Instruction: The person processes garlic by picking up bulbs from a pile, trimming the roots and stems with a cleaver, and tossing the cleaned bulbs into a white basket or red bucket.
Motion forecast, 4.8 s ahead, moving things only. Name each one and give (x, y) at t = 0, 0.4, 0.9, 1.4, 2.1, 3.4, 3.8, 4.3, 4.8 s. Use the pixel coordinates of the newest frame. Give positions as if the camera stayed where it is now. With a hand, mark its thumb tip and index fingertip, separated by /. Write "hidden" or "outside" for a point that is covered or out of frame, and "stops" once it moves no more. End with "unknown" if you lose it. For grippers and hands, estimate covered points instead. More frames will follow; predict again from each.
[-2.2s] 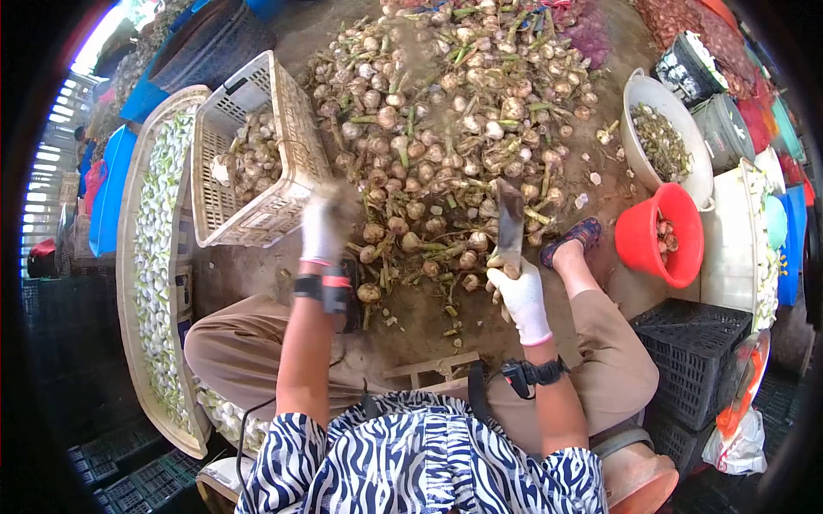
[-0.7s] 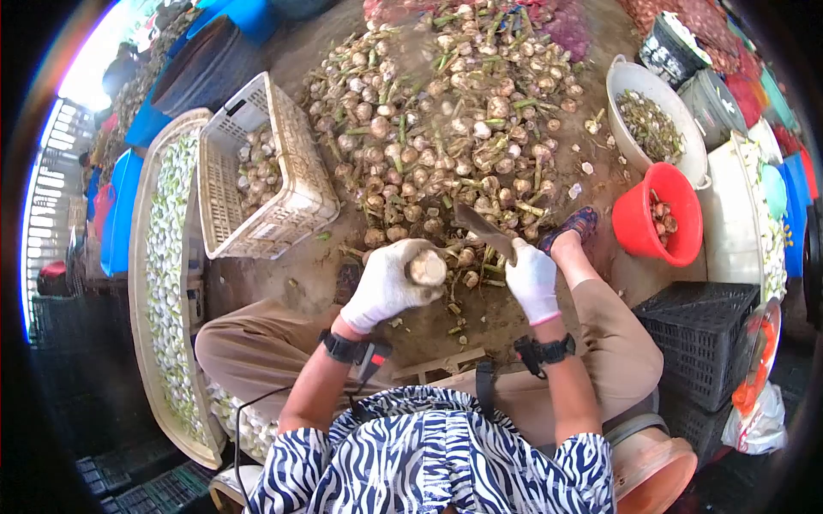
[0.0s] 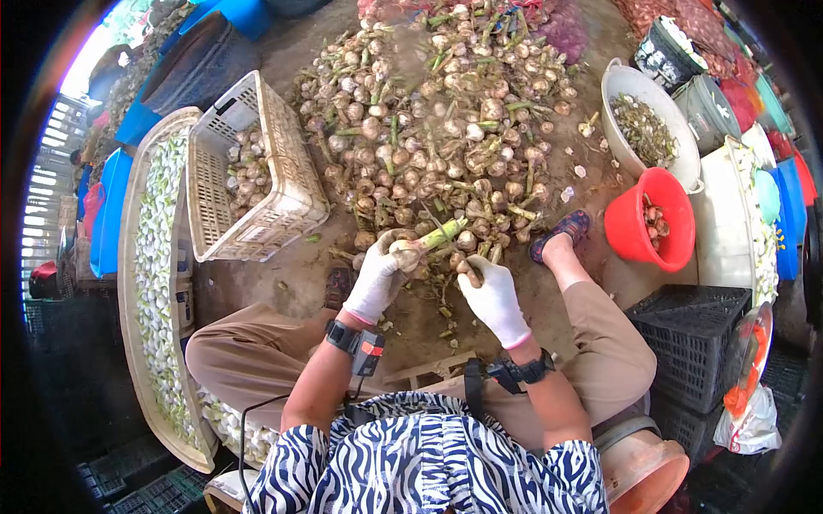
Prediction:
cleaver: (447, 240) (472, 238) (466, 236) (429, 270) (439, 264) (482, 223) (473, 227) (428, 270) (491, 227)
garlic bulb: (405, 253) (226, 172) hidden hidden hidden hidden hidden hidden hidden
garlic bulb: (387, 234) (387, 234) (390, 238) (449, 243) (412, 265) (220, 183) hidden hidden hidden
garlic bulb: (364, 240) (364, 240) (364, 240) (364, 240) (364, 240) (364, 240) (368, 238) (446, 243) (418, 276)
left hand: (409, 252)/(410, 234) (287, 195)/(298, 186) (405, 241)/(385, 237) (458, 258)/(451, 223) (436, 290)/(427, 247) (336, 220)/(335, 218) (364, 249)/(369, 231) (455, 260)/(451, 221) (432, 301)/(426, 250)
right hand: (464, 274)/(464, 268) (473, 271)/(475, 269) (471, 266)/(474, 264) (468, 287)/(472, 272) (477, 280)/(477, 269) (472, 267)/(474, 266) (468, 264)/(470, 261) (469, 287)/(469, 274) (510, 263)/(514, 257)

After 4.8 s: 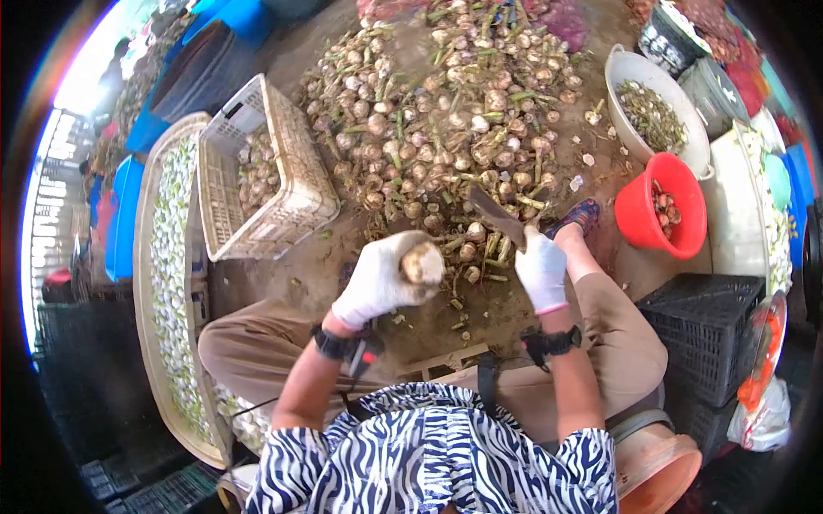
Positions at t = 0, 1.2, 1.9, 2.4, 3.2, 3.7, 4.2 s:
cleaver: (496, 216) (488, 211) (434, 259) (438, 271) (454, 235) (474, 225) (438, 240)
garlic bulb: (422, 265) (240, 185) hidden hidden hidden hidden hidden
garlic bulb: hidden hidden (449, 236) (439, 250) (405, 235) hidden hidden
garlic bulb: (373, 256) (373, 256) (373, 256) hidden hidden (376, 257) (430, 221)
left hand: (434, 289)/(427, 239) (375, 224)/(370, 225) (451, 247)/(448, 221) (441, 267)/(435, 239) (397, 227)/(405, 216) (382, 249)/(371, 258) (429, 238)/(434, 214)
right hand: (517, 251)/(520, 245) (478, 254)/(479, 252) (472, 272)/(474, 256) (470, 284)/(471, 258) (462, 270)/(463, 264) (469, 265)/(472, 262) (468, 263)/(470, 253)

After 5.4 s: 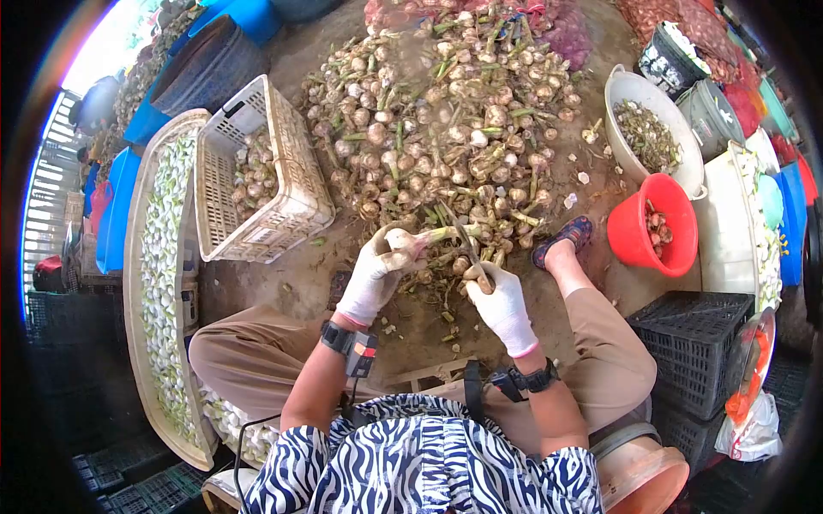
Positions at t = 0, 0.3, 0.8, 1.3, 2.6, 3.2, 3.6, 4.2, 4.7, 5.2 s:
cleaver: (464, 239) (471, 268) (505, 233) (425, 282) (466, 239) (504, 225) (491, 230) (434, 278) (473, 251) (503, 222)
garlic bulb: (404, 245) (325, 214) hidden hidden hidden hidden hidden hidden hidden hidden
garlic bulb: (424, 273) (424, 273) (422, 273) (445, 252) (405, 248) hidden hidden hidden hidden hidden
garlic bulb: hidden hidden hidden hidden hidden (407, 216) (428, 217) (441, 252) (419, 253) hidden
left hand: (408, 253)/(410, 230) (294, 220)/(322, 196) (430, 282)/(421, 271) (451, 270)/(443, 234) (415, 253)/(415, 233) (393, 220)/(394, 206) (427, 228)/(421, 208) (450, 272)/(446, 240) (428, 257)/(428, 237) (388, 206)/(386, 203)
right hand: (471, 280)/(469, 275) (472, 289)/(474, 288) (488, 269)/(490, 266) (462, 295)/(464, 282) (472, 276)/(472, 270) (491, 264)/(493, 261) (488, 261)/(490, 258) (479, 281)/(479, 264) (474, 277)/(474, 270) (489, 263)/(489, 261)

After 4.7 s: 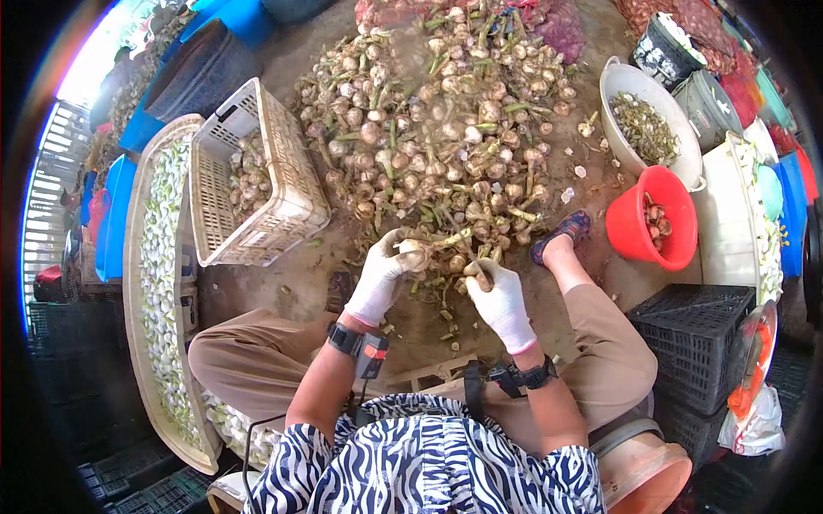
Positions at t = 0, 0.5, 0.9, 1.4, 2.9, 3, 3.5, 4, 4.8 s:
cleaver: (468, 249) (498, 219) (501, 241) (438, 264) (459, 241) (459, 244) (530, 215) (477, 237) (484, 232)
garlic bulb: hidden hidden (419, 213) (458, 236) (401, 249) (401, 247) hidden hidden hidden
garlic bulb: hidden hidden hidden hidden hidden hidden (455, 236) (458, 229) (394, 284)
left hand: (421, 257)/(421, 236) (382, 206)/(380, 203) (437, 220)/(424, 225) (459, 253)/(457, 216) (400, 246)/(409, 233) (393, 241)/(404, 231) (436, 236)/(441, 224) (469, 246)/(461, 217) (412, 305)/(400, 257)
right hand: (469, 275)/(470, 269) (484, 261)/(485, 259) (489, 253)/(492, 251) (477, 284)/(483, 267) (466, 278)/(469, 272) (462, 283)/(464, 277) (505, 253)/(506, 248) (495, 260)/(498, 257) (505, 271)/(505, 261)

